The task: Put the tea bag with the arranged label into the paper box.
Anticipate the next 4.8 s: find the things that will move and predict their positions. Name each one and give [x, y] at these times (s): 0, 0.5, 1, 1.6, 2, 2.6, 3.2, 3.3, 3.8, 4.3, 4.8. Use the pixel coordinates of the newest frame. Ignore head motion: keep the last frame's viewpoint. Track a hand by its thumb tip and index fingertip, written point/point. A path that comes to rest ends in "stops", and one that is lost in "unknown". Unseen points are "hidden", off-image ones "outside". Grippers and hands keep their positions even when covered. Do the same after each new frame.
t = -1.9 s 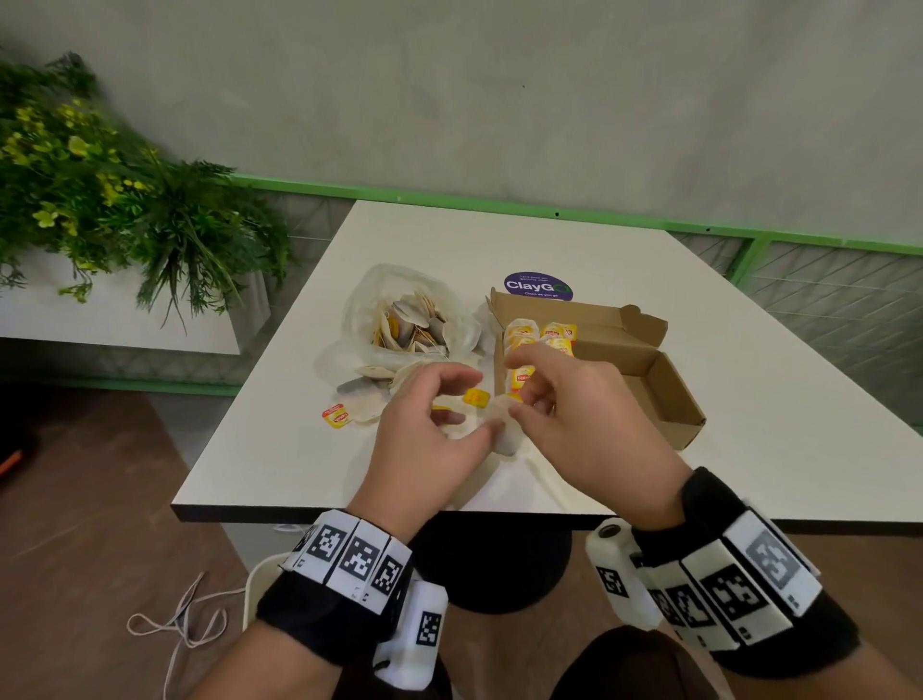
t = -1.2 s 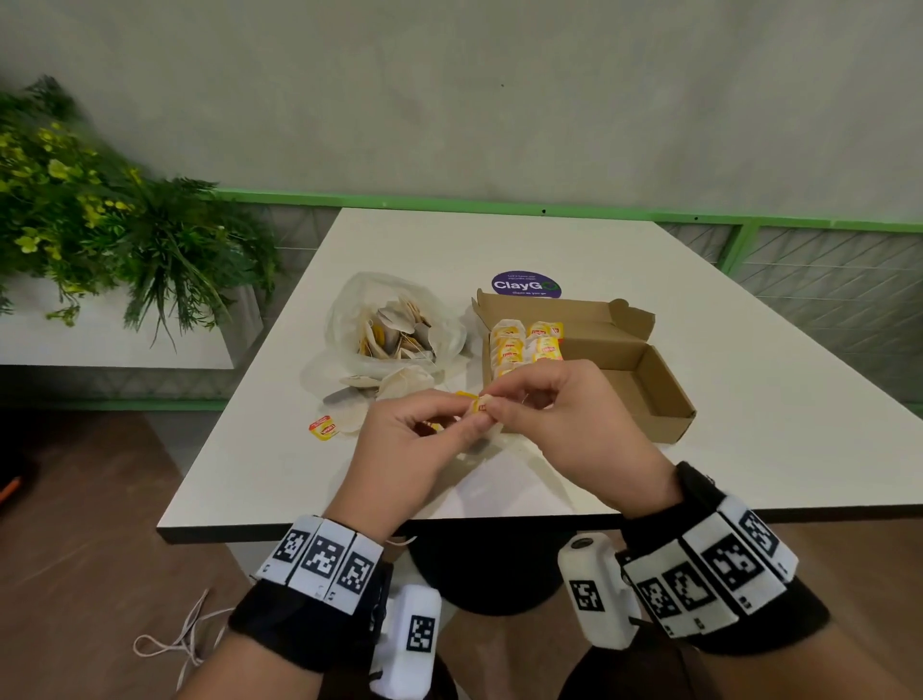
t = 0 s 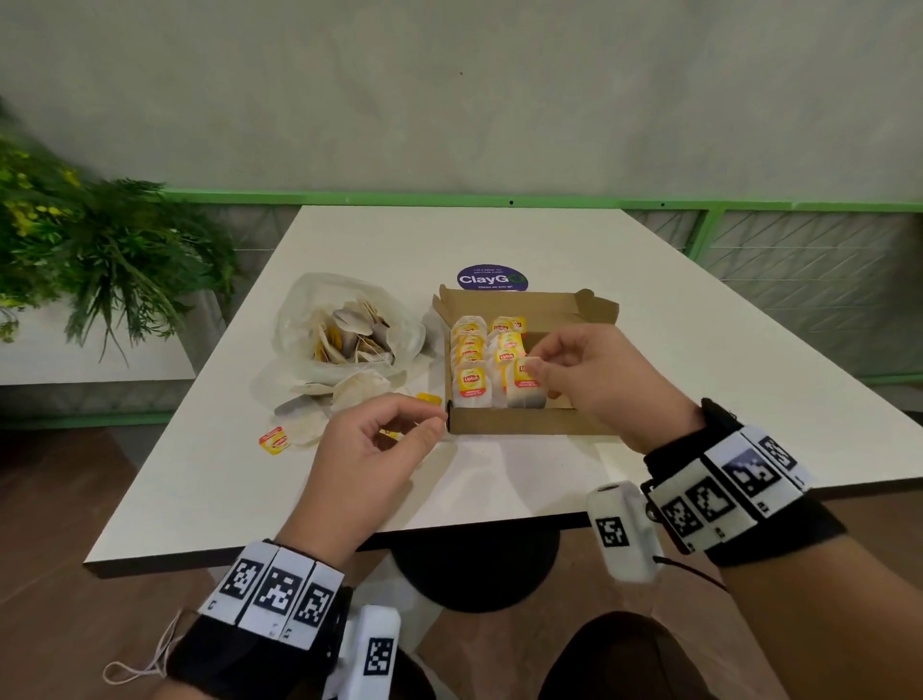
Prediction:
tea bag with yellow label: [525, 381] [557, 362] [543, 353] [541, 348] [542, 343] [537, 340] [539, 351] stops
tea bag with yellow label: [359, 391] [359, 391] [359, 391] [359, 391] [359, 391] [366, 398] [413, 430] [413, 429] [475, 460] [452, 459] [457, 434]
left hand: [433, 424]/[444, 418] [437, 430]/[449, 430] [436, 428]/[448, 433] [345, 410]/[315, 373] [356, 408]/[331, 370] [361, 409]/[339, 362] [395, 405]/[402, 393] [394, 404]/[400, 394] [368, 409]/[374, 388] [396, 413]/[407, 377] [457, 432]/[439, 461]
right hand: [526, 363]/[531, 369] [562, 335]/[568, 344] [549, 345]/[559, 344] [558, 349]/[559, 343] [567, 335]/[565, 331] [555, 334]/[560, 327] [411, 458]/[425, 407] [406, 470]/[424, 406] [488, 444]/[472, 431] [463, 460]/[456, 430] [470, 425]/[475, 429]

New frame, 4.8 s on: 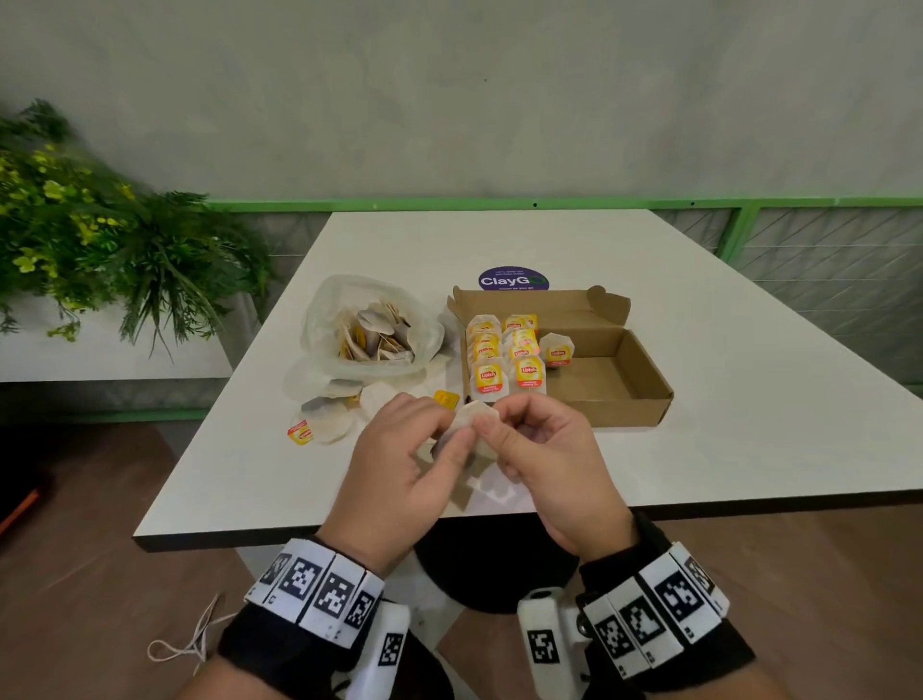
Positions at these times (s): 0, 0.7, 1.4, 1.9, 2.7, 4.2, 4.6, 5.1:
tea bag with yellow label: [470, 427] [470, 436] [438, 388] [413, 373] [397, 383] [488, 477] [477, 478] [489, 457]
left hand: [470, 425]/[453, 453] [457, 430]/[464, 432] [419, 386]/[426, 383] [394, 361]/[397, 360] [387, 364]/[391, 362] [501, 468]/[503, 460] [493, 471]/[497, 460] [511, 480]/[496, 449]
right hand: [482, 419]/[487, 422] [489, 403]/[483, 409] [465, 420]/[447, 416] [451, 509]/[437, 500] [485, 496]/[485, 478] [500, 429]/[492, 421] [491, 467]/[473, 453] [500, 435]/[476, 443]

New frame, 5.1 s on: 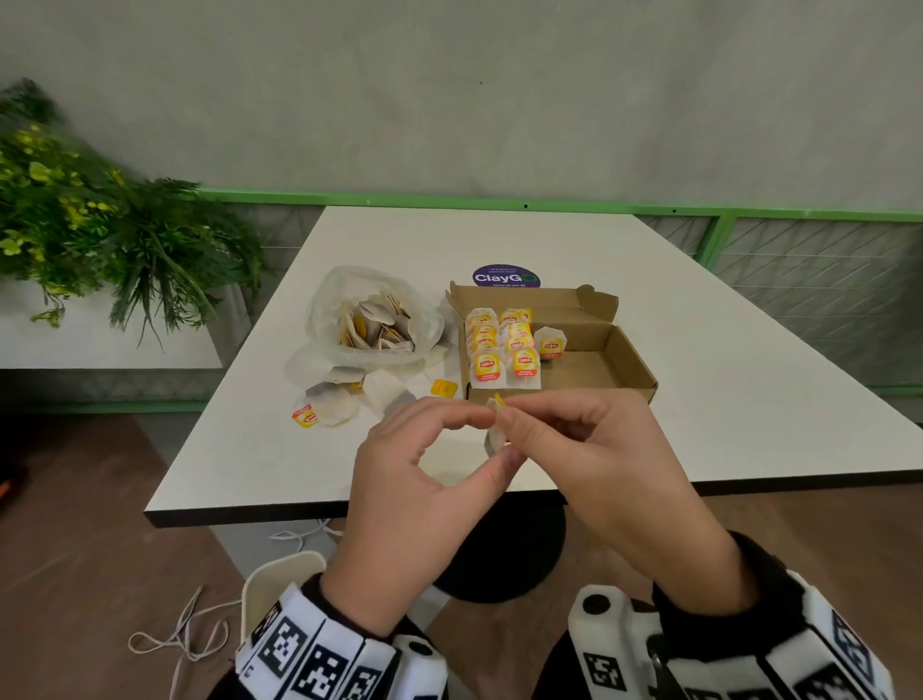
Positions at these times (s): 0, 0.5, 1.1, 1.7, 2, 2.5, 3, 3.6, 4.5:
tea bag with yellow label: [498, 432] [505, 416] [558, 370] [549, 347] stops
tea bag with yellow label: [388, 393] [388, 393] [388, 393] [380, 389] [404, 386] [452, 382] [434, 408] [396, 384] [388, 384]
left hand: [518, 452]/[503, 425] [489, 402]/[495, 389] [371, 398]/[377, 387] [388, 404]/[381, 386] [424, 412]/[405, 419] [434, 404]/[437, 393] [445, 416]/[442, 420] [393, 374]/[400, 382] [394, 376]/[398, 388]
right hand: [507, 413]/[487, 418] [511, 399]/[509, 402] [560, 357]/[569, 352] [566, 327]/[568, 308] [472, 435]/[472, 441] [442, 405]/[431, 397] [433, 434]/[439, 409] [417, 434]/[423, 438] [424, 437]/[419, 435]

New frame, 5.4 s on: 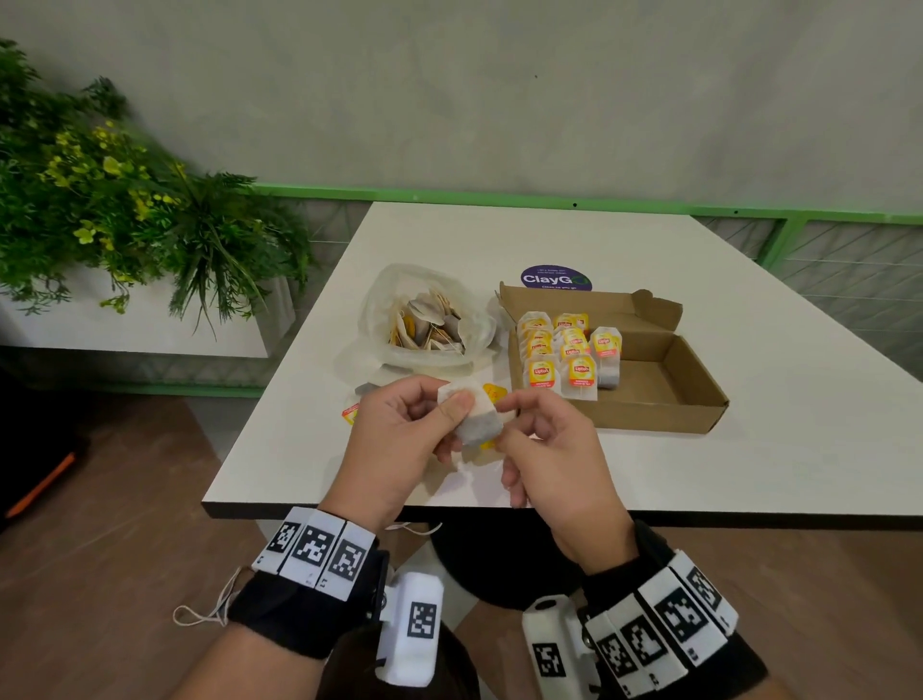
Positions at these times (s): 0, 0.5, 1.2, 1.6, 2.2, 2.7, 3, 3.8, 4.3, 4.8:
tea bag with yellow label: [472, 413] [450, 395] [456, 397] [468, 404] [499, 445] [486, 438] [483, 439] [486, 437] stops
left hand: [464, 394]/[465, 401] [439, 377]/[443, 386] [443, 380]/[446, 387] [464, 387]/[464, 397] [499, 422]/[494, 443] [503, 417]/[483, 444] [489, 427]/[490, 439] [501, 424]/[497, 437] [501, 420]/[494, 442] [494, 423]/[493, 443]
right hand: [498, 430]/[494, 417] [516, 447]/[519, 449] [531, 439]/[529, 433] [528, 445]/[519, 429] [492, 406]/[482, 401] [494, 407]/[485, 377] [490, 406]/[488, 385] [505, 396]/[502, 389] [505, 399]/[488, 386] [497, 385]/[492, 361]

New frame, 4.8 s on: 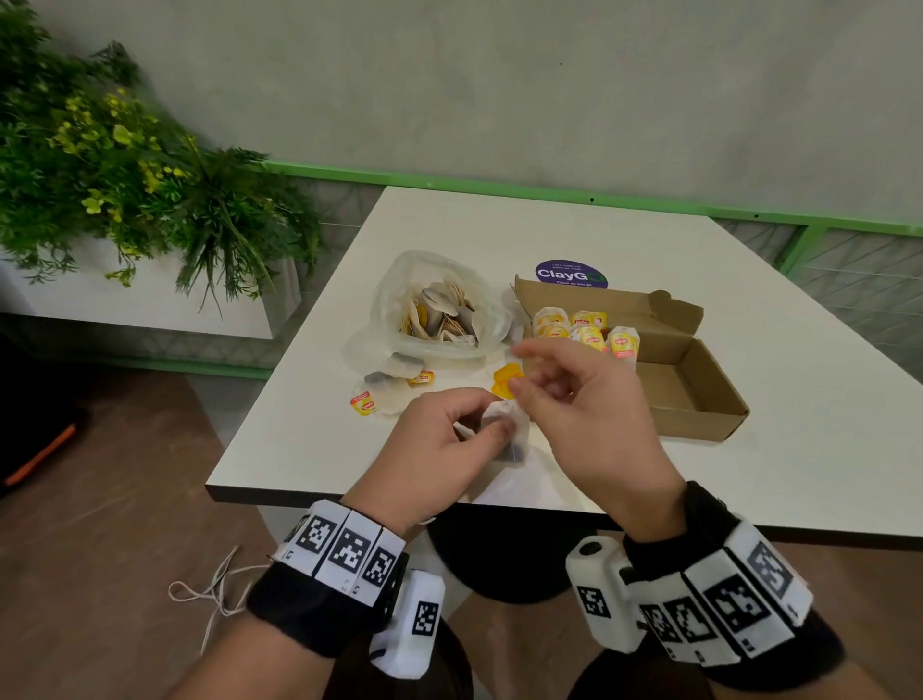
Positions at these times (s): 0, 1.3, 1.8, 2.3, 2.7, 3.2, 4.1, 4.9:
tea bag with yellow label: [506, 432] [507, 432] [512, 428] [512, 434] [506, 430] [498, 419] [500, 411] [495, 428]
left hand: [508, 420]/[506, 440] [502, 416]/[505, 385] [505, 418]/[500, 357] [506, 424]/[489, 425] [502, 418]/[486, 419] [514, 421]/[513, 396] [499, 416]/[501, 372] [485, 404]/[497, 422]
right hand: [514, 382]/[510, 357] [526, 388]/[511, 356] [535, 384]/[521, 362] [519, 398]/[509, 389] [520, 406]/[510, 382] [519, 392]/[511, 381] [513, 377]/[510, 371] [506, 399]/[507, 399]

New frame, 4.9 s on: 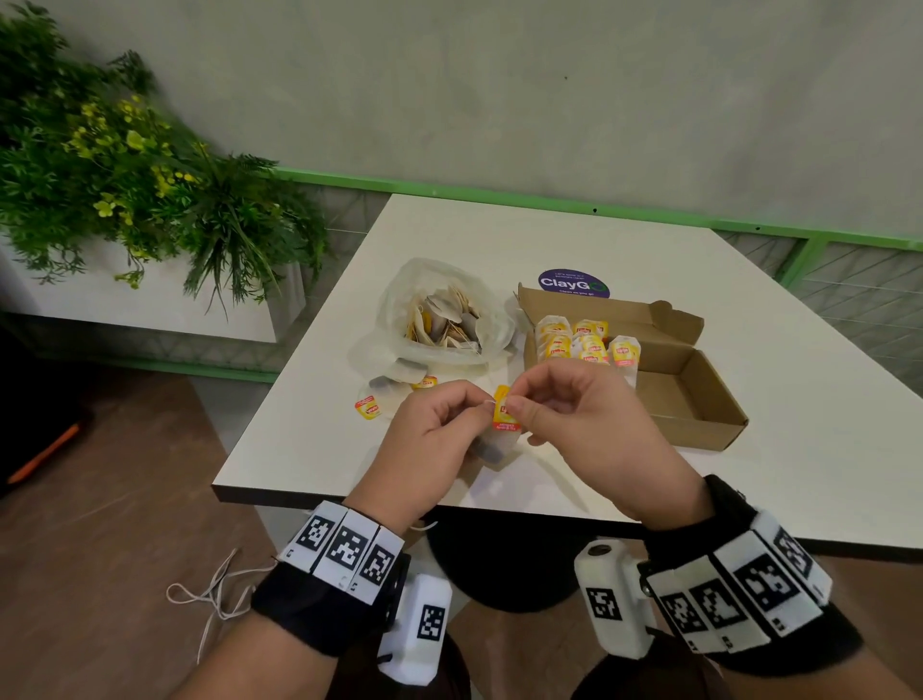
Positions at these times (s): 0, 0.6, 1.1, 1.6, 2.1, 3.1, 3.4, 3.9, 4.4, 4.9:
tea bag with yellow label: [498, 433] [503, 430] [499, 435] [498, 435] [504, 422] [502, 421] [506, 420] [509, 417] [503, 419] [524, 398]
left hand: [488, 410]/[499, 428] [489, 418]/[498, 408] [498, 420]/[482, 385] [487, 409]/[499, 406] [497, 416]/[479, 395] [500, 421]/[504, 420] [506, 416]/[506, 424] [501, 417]/[508, 422] [502, 411]/[495, 400] [490, 403]/[483, 371]
right hand: [509, 404]/[510, 405] [514, 392]/[514, 392] [503, 405]/[513, 400] [502, 422]/[510, 385] [509, 389]/[515, 396] [503, 391]/[509, 400] [506, 384]/[512, 391] [511, 381]/[516, 390] [505, 390]/[513, 390] [531, 381]/[538, 381]

